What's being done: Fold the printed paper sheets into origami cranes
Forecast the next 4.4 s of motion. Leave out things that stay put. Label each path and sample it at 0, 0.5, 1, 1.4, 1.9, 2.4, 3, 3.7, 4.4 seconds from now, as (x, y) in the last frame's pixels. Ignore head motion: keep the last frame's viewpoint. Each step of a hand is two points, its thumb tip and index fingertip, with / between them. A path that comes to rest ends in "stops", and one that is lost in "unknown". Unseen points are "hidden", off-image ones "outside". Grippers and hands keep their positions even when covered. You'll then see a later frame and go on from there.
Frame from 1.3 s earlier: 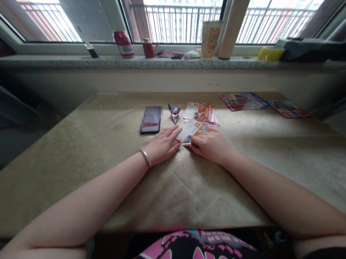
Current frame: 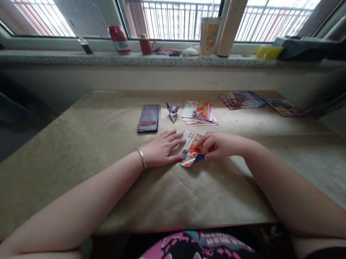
blue and orange printed paper sheet: (191, 147) (191, 151) (192, 147) (193, 148) (190, 147) (192, 143) (193, 143) (188, 144) (185, 143)
left hand: (182, 158)/(186, 143) (182, 153)/(187, 139) (185, 152)/(190, 145) (188, 162)/(189, 143) (177, 157)/(188, 138) (184, 150)/(184, 139) (181, 145)/(185, 138) (182, 141)/(184, 131) (181, 137)/(181, 130)
right hand: (205, 158)/(205, 160) (199, 147)/(201, 149) (197, 139)/(200, 141) (197, 140)/(199, 141) (198, 138)/(198, 140) (201, 135)/(201, 137) (196, 135)/(198, 134) (191, 137)/(190, 132) (191, 139)/(187, 136)

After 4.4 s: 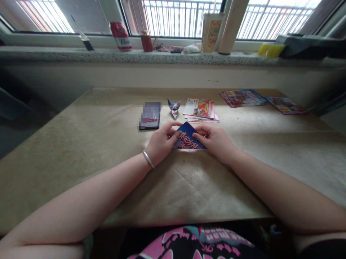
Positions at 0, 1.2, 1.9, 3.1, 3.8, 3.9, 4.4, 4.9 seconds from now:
left hand: (183, 133)/(183, 126) (186, 136)/(187, 130) (184, 131)/(183, 132) (184, 132)/(183, 133) (190, 145)/(191, 138) (189, 147)/(191, 137) (189, 148)/(191, 136) (187, 151)/(189, 144)
right hand: (193, 135)/(190, 132) (195, 132)/(191, 130) (192, 136)/(188, 129) (186, 129)/(185, 131) (187, 126)/(187, 127) stops

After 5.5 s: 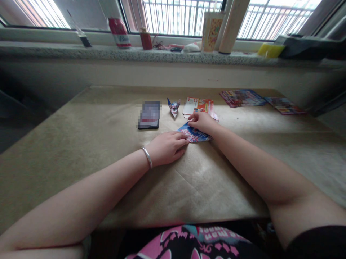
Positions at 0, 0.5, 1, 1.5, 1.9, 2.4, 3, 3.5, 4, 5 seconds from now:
left hand: (185, 150)/(189, 144) (185, 148)/(190, 144) (183, 147)/(190, 144) (182, 147)/(190, 144) (182, 147)/(190, 144) (183, 147)/(190, 144) (182, 146)/(190, 144) (185, 146)/(190, 143) (188, 151)/(193, 136) (175, 143)/(173, 144)
right hand: (189, 124)/(188, 122) (196, 143)/(189, 144) (199, 144)/(193, 146) (212, 144)/(206, 147) (222, 142)/(215, 145) (213, 138)/(205, 140) (218, 143)/(212, 147) (221, 140)/(216, 145) (199, 141)/(193, 139) (202, 140)/(195, 140)

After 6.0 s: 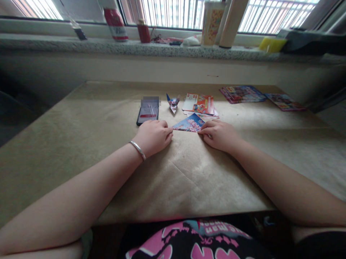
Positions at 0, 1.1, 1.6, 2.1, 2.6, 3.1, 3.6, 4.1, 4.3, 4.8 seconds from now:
blue and orange printed paper sheet: (191, 124) (189, 123) (190, 124) (186, 125) (187, 127) (188, 128) (188, 127) (184, 125) stops
left hand: (173, 135)/(171, 134) (187, 145)/(189, 133) (180, 137)/(174, 135) (172, 135)/(163, 136) (180, 132)/(178, 132) (187, 132)/(183, 134) (184, 130)/(181, 132) (177, 124)/(176, 126) (175, 123)/(175, 125) (174, 123)/(175, 126)
right hand: (204, 135)/(198, 135) (196, 136)/(189, 133) (203, 133)/(201, 134) (203, 132)/(202, 130) (203, 129)/(204, 129) (195, 133)/(195, 134) (199, 131)/(198, 133) (209, 127)/(207, 128) stops

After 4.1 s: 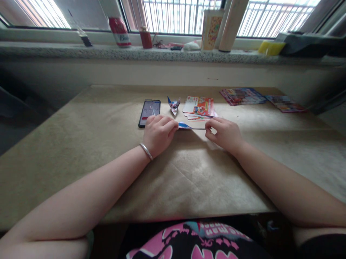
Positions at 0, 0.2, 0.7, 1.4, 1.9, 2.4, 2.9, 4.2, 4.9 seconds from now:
blue and orange printed paper sheet: (184, 127) (183, 125) (183, 125) (187, 128) (188, 132) (187, 131) (191, 129) (188, 136) (189, 133)
left hand: (177, 126)/(176, 128) (175, 125)/(175, 127) (174, 125)/(176, 128) (180, 131)/(179, 132) (183, 137)/(182, 137) (177, 135)/(177, 135) (172, 133)/(171, 133) (176, 131)/(178, 129) (180, 141)/(184, 127)
right hand: (209, 129)/(206, 130) (210, 128)/(208, 128) (211, 129)/(209, 128) (197, 132)/(197, 134) (193, 138)/(193, 139) (198, 135)/(198, 137) (207, 131)/(208, 132) (204, 141)/(202, 144) (204, 134)/(201, 125)

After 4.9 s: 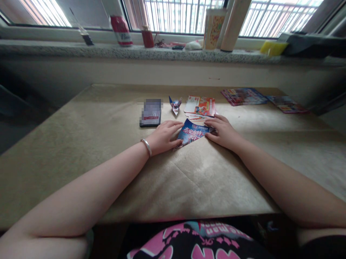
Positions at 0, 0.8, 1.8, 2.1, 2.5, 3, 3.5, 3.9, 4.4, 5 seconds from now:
blue and orange printed paper sheet: (191, 133) (193, 139) (198, 140) (197, 142) (196, 145) (194, 143) (193, 142) (192, 141) (193, 137) (194, 136)
left hand: (182, 141)/(186, 126) (184, 144)/(192, 131) (187, 147)/(195, 140) (186, 144)/(188, 138) (182, 147)/(195, 138) (188, 158)/(193, 142) (187, 149)/(190, 135) (187, 153)/(192, 137) (186, 153)/(193, 146) (183, 138)/(187, 129)
right hand: (206, 134)/(203, 125) (205, 132)/(200, 124) (206, 132)/(205, 135) (208, 142)/(204, 143) (200, 150)/(194, 139) (201, 139)/(193, 134) (199, 157)/(191, 146) (202, 149)/(194, 152) (207, 149)/(203, 151) (202, 138)/(207, 142)

